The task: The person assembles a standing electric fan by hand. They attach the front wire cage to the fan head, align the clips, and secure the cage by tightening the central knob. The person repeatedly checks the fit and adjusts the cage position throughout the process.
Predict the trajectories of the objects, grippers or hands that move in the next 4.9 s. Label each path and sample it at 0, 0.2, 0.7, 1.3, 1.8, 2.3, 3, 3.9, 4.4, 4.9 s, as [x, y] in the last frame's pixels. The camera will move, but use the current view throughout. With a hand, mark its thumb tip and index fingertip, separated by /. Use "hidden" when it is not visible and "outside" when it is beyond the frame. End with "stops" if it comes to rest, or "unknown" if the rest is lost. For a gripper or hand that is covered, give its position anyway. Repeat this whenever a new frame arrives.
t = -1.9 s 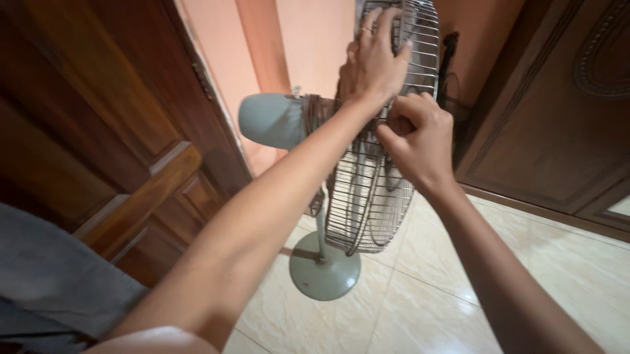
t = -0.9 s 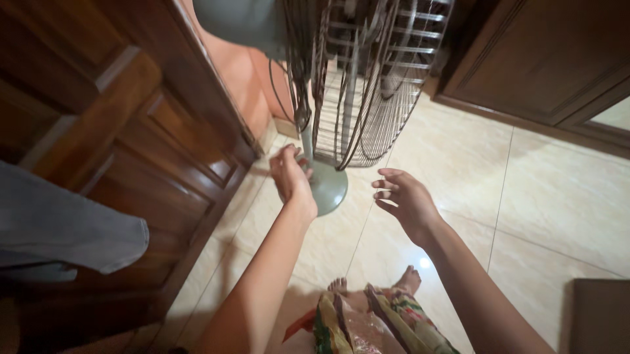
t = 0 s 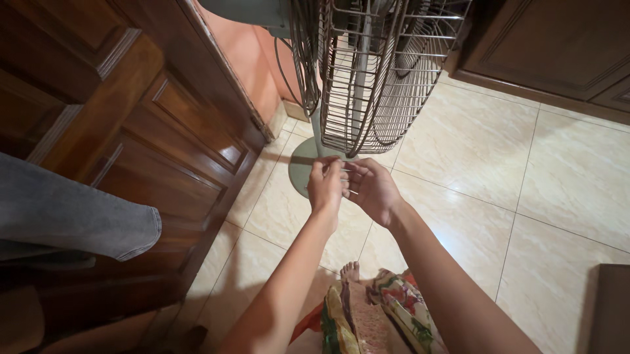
grey-green pedestal fan with wire cage: [349, 64] [350, 64] [348, 67] [349, 70] [347, 67] [344, 62] [344, 62] [345, 52] [354, 61] [352, 64]
left hand: [337, 160]/[337, 158] [338, 159]/[338, 157] [337, 156]/[337, 156] [334, 161]/[339, 160] [336, 163]/[337, 162] [324, 166]/[325, 161] [320, 154]/[314, 150] [378, 24]/outside outside outside
right hand: [357, 160]/[342, 165] [355, 156]/[335, 161] [353, 157]/[336, 159] [349, 162]/[337, 165] [348, 164]/[336, 169] [348, 175]/[342, 172] [369, 161]/[364, 159] [390, 129]/[370, 131] [399, 106]/[366, 122] [404, 105]/[361, 124]

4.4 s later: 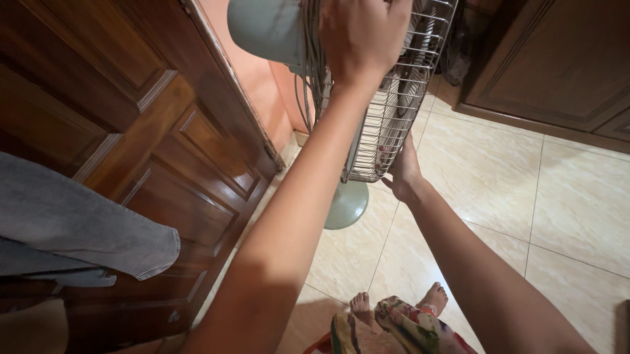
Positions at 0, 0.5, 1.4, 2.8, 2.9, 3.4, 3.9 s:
left hand: outside/[383, 0] outside [320, 26]/[315, 59] [331, 29]/[327, 60] stops
right hand: [409, 130]/[377, 143] [412, 129]/[373, 145] [411, 126]/[371, 137] [344, 188]/[336, 189] [343, 185]/[334, 187] [346, 182]/[340, 189] [349, 182]/[337, 186]

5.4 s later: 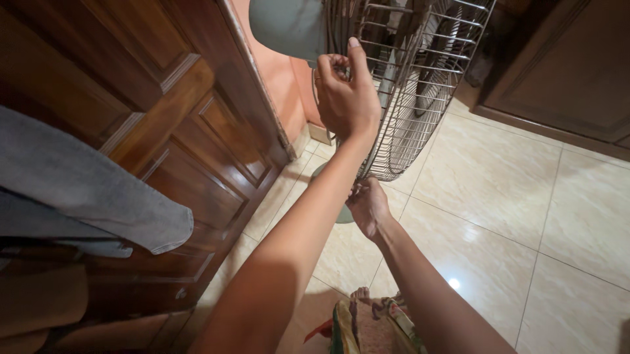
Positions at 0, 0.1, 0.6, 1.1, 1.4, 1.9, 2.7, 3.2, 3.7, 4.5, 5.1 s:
grey-green pedestal fan with wire cage: [384, 87] [383, 87] [367, 87] [367, 87] [367, 87] [367, 87] [367, 87] [367, 87] [363, 84] [362, 69] [361, 73]
left hand: [353, 41]/[347, 67] [353, 41]/[347, 67] [299, 125]/[305, 121] [334, 142]/[323, 132] [489, 28]/outside outside outside outside outside outside outside
right hand: [360, 180]/[358, 185] [360, 181]/[357, 184] [378, 208]/[371, 202] [452, 176]/[453, 159] [488, 152]/[499, 136] [583, 38]/[600, 40] outside outside outside outside outside

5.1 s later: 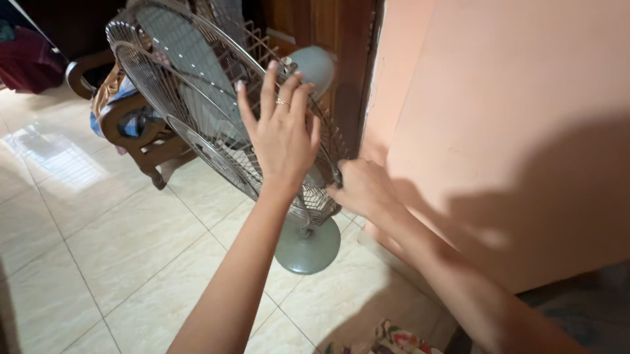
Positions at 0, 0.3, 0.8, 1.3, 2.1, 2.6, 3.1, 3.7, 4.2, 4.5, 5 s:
grey-green pedestal fan with wire cage: [266, 133] [265, 131] [267, 132] [268, 132] [274, 134] [277, 130] [281, 132] [291, 133] [291, 143] [282, 142] [288, 141]
left hand: [310, 114]/[308, 89] [314, 117]/[315, 100] [318, 120]/[317, 101] [313, 123]/[312, 104] [303, 126]/[305, 110] [274, 153]/[237, 156] [276, 151]/[248, 151] [281, 150]/[254, 150] [321, 203]/[312, 209] [350, 189]/[330, 195] [341, 177]/[330, 197]
right hand: [330, 190]/[345, 182] [334, 191]/[349, 185] [336, 192]/[349, 185] [333, 200]/[348, 195] [337, 188]/[328, 198] [335, 185]/[327, 193] [355, 179]/[327, 191] [359, 177]/[337, 191] [355, 209]/[345, 212] [357, 196]/[349, 193] [343, 206]/[336, 200]

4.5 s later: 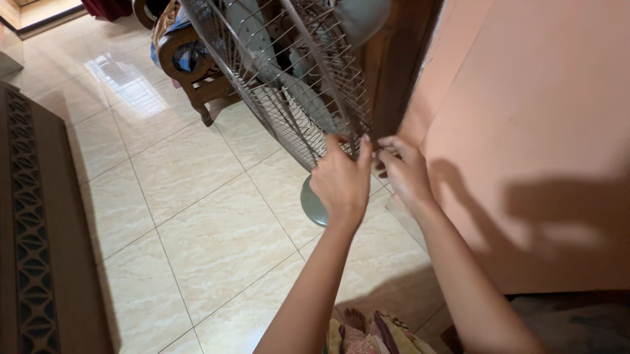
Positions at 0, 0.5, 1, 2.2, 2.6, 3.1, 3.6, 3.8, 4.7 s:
grey-green pedestal fan with wire cage: [300, 77] [307, 76] [308, 69] [301, 67] [298, 68] [303, 72] [300, 71] [303, 74] [305, 63]
left hand: [366, 140]/[345, 143] [360, 125]/[344, 145] [354, 124]/[343, 146] [351, 145]/[339, 146] [337, 146]/[323, 138] [321, 147]/[335, 150] [350, 139]/[326, 152] [346, 130]/[325, 153] [336, 132]/[327, 152]
right hand: [378, 151]/[371, 148] [360, 159]/[355, 152] [357, 148]/[345, 144] [344, 148]/[337, 157] [336, 151]/[328, 154] [331, 151]/[326, 156] [336, 151]/[329, 148] [334, 152]/[328, 154] [339, 154]/[330, 149]

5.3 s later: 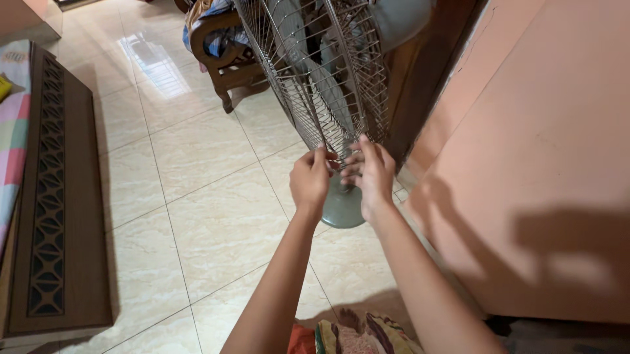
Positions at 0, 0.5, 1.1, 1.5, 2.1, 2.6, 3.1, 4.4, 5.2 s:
grey-green pedestal fan with wire cage: [330, 74] [328, 77] [329, 80] [318, 80] [322, 77] [326, 76] [325, 78] [314, 78] [320, 78]
left hand: [321, 147]/[335, 160] [322, 135]/[308, 131] [355, 105]/[288, 89] [354, 109]/[294, 93] [355, 109]/[297, 91] [352, 113]/[291, 95] [321, 130]/[320, 132] [322, 127]/[314, 124] [320, 122]/[336, 140]
right hand: [366, 138]/[356, 147] [368, 125]/[353, 131] [376, 129]/[365, 142] [383, 130]/[369, 142] [397, 135]/[375, 145] [390, 156]/[370, 170] [399, 152]/[395, 143] [357, 135]/[384, 96] [380, 135]/[379, 109]

